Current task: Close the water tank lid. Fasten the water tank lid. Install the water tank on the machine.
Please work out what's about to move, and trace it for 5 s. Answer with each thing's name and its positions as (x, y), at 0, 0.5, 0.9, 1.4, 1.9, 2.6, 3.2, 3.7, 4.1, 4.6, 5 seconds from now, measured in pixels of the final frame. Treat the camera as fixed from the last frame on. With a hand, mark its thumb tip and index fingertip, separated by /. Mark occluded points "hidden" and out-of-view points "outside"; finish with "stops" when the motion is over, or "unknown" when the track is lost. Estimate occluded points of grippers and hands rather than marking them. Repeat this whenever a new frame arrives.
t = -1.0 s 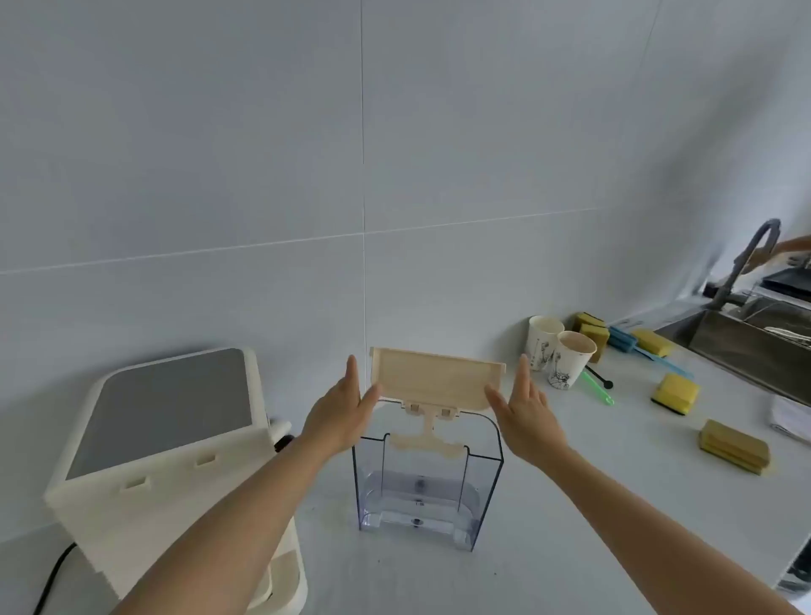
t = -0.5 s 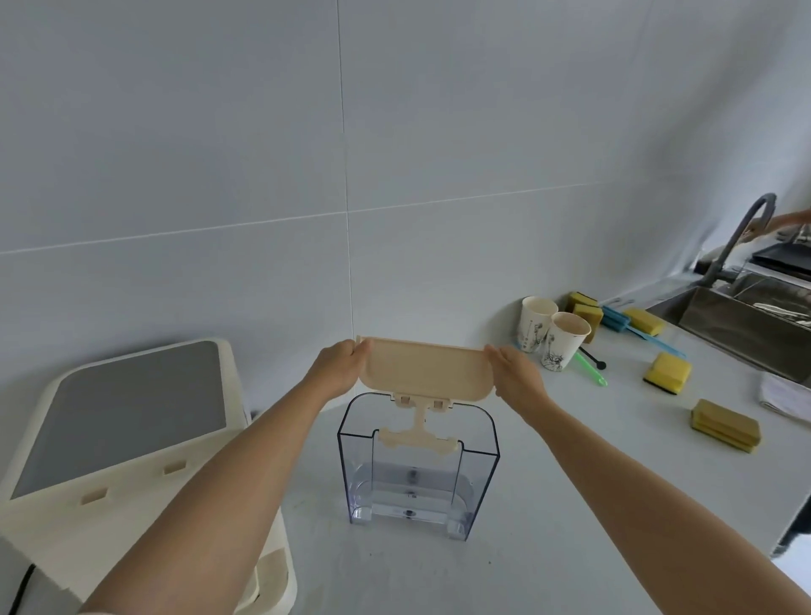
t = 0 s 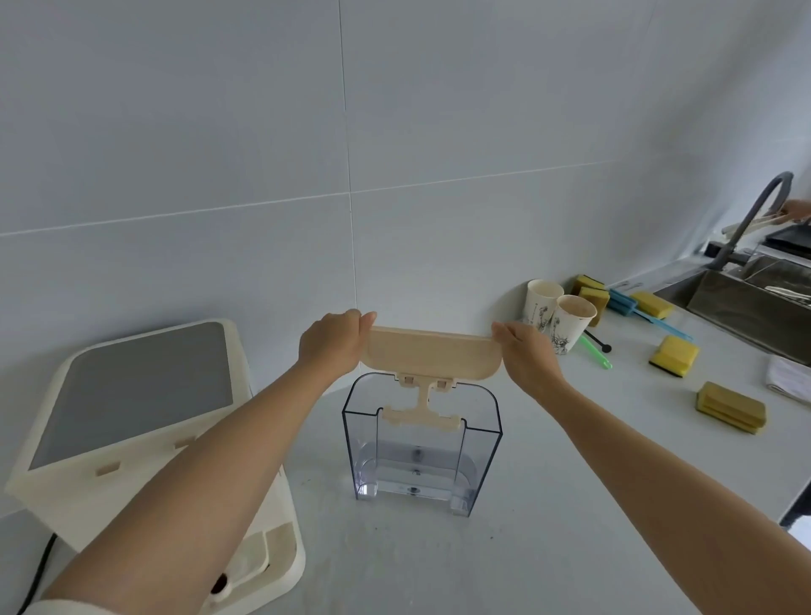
clear water tank with hinged cream lid: (422, 434) (418, 448) (418, 451) (421, 449) (416, 451) (376, 481) (381, 485) (378, 489) (396, 475) stops
left hand: (368, 309)/(352, 340) (351, 372)/(344, 385) (350, 390)/(344, 387) (372, 396)/(340, 415) (382, 388)/(351, 409) (370, 381)/(361, 376) (418, 473)/(357, 418) (397, 486)/(356, 451) (355, 479)/(322, 413) (360, 488)/(323, 415) (374, 506)/(333, 436)
right hand: (496, 324)/(510, 351) (484, 387)/(480, 390) (480, 412)/(486, 418) (459, 372)/(468, 353) (443, 403)/(457, 410) (374, 464)/(408, 473) (342, 379)/(338, 354) (362, 383)/(375, 389) (412, 392)/(436, 389) (434, 400)/(444, 376) (434, 495)/(439, 416)

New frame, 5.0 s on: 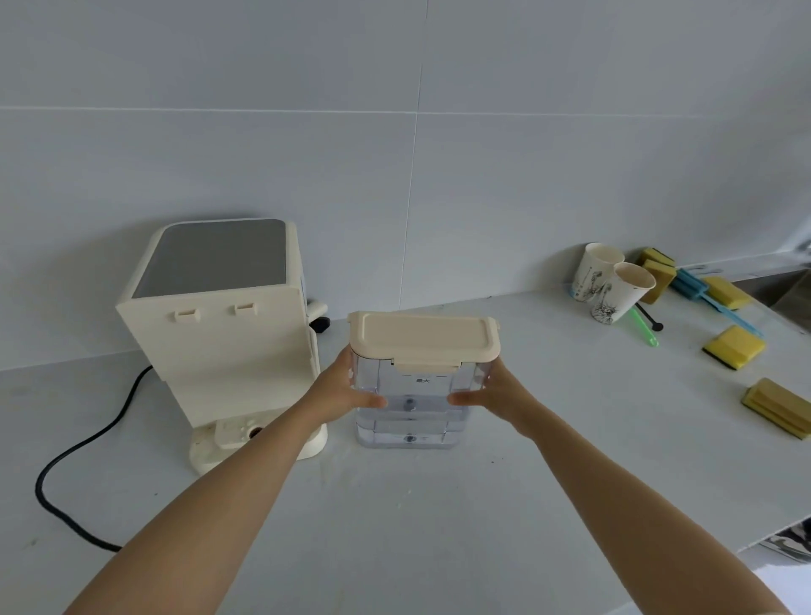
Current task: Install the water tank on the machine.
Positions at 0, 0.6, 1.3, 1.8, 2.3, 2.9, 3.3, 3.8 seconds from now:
clear water tank with hinged cream lid: (418, 380) (416, 373) (267, 339) (213, 332) (219, 348) (225, 365) stops
left hand: (391, 400)/(366, 339) (387, 396)/(361, 352) (222, 376)/(204, 327) (165, 369)/(162, 322) (178, 383)/(163, 342) (186, 400)/(165, 364) (188, 402)/(154, 376) (189, 403)/(171, 367)
right hand: (445, 402)/(464, 341) (443, 391)/(458, 338) (298, 351)/(332, 298) (247, 351)/(264, 300) (247, 367)/(265, 319) (254, 387)/(272, 336) (255, 388)/(276, 340) (257, 389)/(281, 339)

